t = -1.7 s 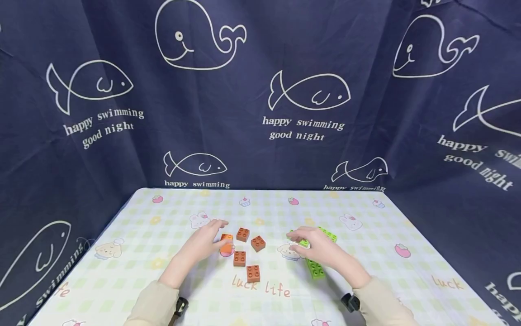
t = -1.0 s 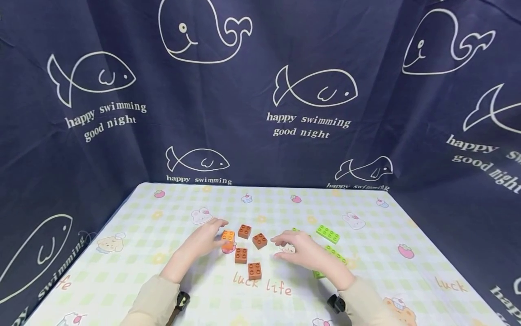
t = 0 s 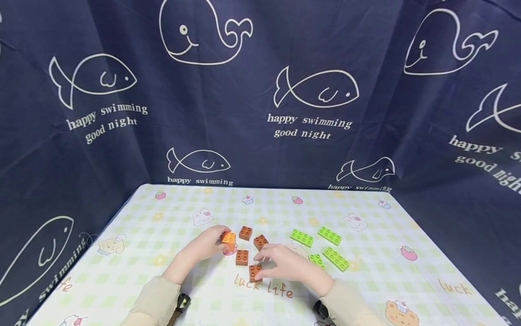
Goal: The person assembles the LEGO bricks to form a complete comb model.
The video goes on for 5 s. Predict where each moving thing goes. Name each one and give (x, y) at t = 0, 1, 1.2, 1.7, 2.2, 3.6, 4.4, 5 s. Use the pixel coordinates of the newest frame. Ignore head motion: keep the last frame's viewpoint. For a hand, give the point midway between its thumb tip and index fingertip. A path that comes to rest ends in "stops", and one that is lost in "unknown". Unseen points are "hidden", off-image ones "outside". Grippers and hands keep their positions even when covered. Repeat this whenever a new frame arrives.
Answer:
orange square brick: (229, 239) (228, 240) (229, 240) (229, 237) (231, 236) (255, 244) (269, 250) (275, 255)
brown square brick: (256, 273) (255, 273) (256, 271) (257, 271) (262, 267) (290, 261) (297, 258) (296, 256)
left hand: (233, 241) (233, 242) (233, 243) (233, 240) (235, 238) (261, 245) (274, 254) (280, 259)
right hand: (259, 271) (257, 276) (258, 276) (258, 274) (265, 268) (294, 262) (301, 260) (300, 257)

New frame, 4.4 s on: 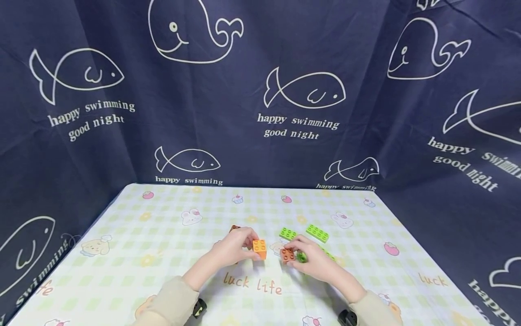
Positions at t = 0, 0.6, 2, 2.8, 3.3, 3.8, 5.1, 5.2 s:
orange square brick: (260, 248) (265, 253) (266, 263) stops
brown square brick: (287, 255) (286, 253) (271, 254) stops
left hand: (265, 251) (271, 256) (270, 264) stops
right hand: (291, 256) (290, 254) (275, 254) (271, 254) (270, 255) (269, 255) (272, 253) (273, 254)

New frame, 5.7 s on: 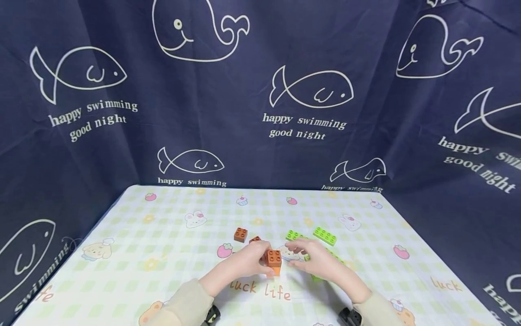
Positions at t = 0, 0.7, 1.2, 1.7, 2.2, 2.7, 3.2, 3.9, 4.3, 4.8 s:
lime green flat brick: (316, 274) (316, 274) (316, 274) (315, 267) (315, 267) (314, 264) (313, 263) stops
right hand: (291, 255) (305, 256) (312, 259) (316, 264) (316, 265) (316, 267) (315, 267) (317, 267) (316, 268) (316, 262)

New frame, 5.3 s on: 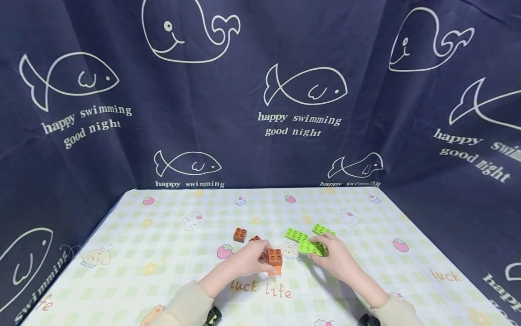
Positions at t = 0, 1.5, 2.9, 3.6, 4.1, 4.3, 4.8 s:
lime green flat brick: (312, 248) (293, 245) (283, 252) stops
right hand: (314, 248) (294, 246) (285, 253) stops

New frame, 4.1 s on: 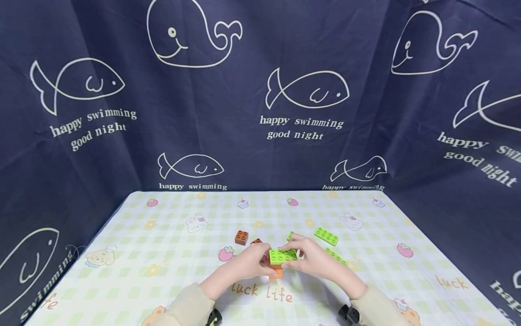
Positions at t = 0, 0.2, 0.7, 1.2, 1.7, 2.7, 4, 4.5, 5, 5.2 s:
brown square brick: hidden hidden hidden hidden hidden (239, 263) (239, 262) (242, 257) (246, 252) (247, 250)
left hand: (280, 269) (280, 270) (280, 269) (281, 270) (280, 266) (252, 259) (246, 266) (250, 260) (253, 255) (254, 253)

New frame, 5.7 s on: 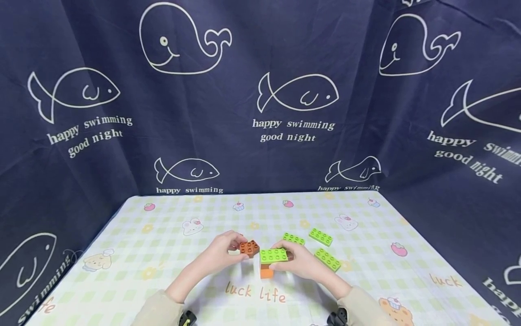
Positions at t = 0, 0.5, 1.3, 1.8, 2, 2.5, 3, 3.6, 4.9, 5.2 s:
brown square brick: (246, 249) (254, 244) (264, 248) stops
left hand: (252, 250) (260, 246) (271, 251) stops
right hand: (275, 259) (274, 258) (273, 258) (273, 258) (273, 258) (273, 258) (272, 258) (272, 258) (284, 257) (297, 252)

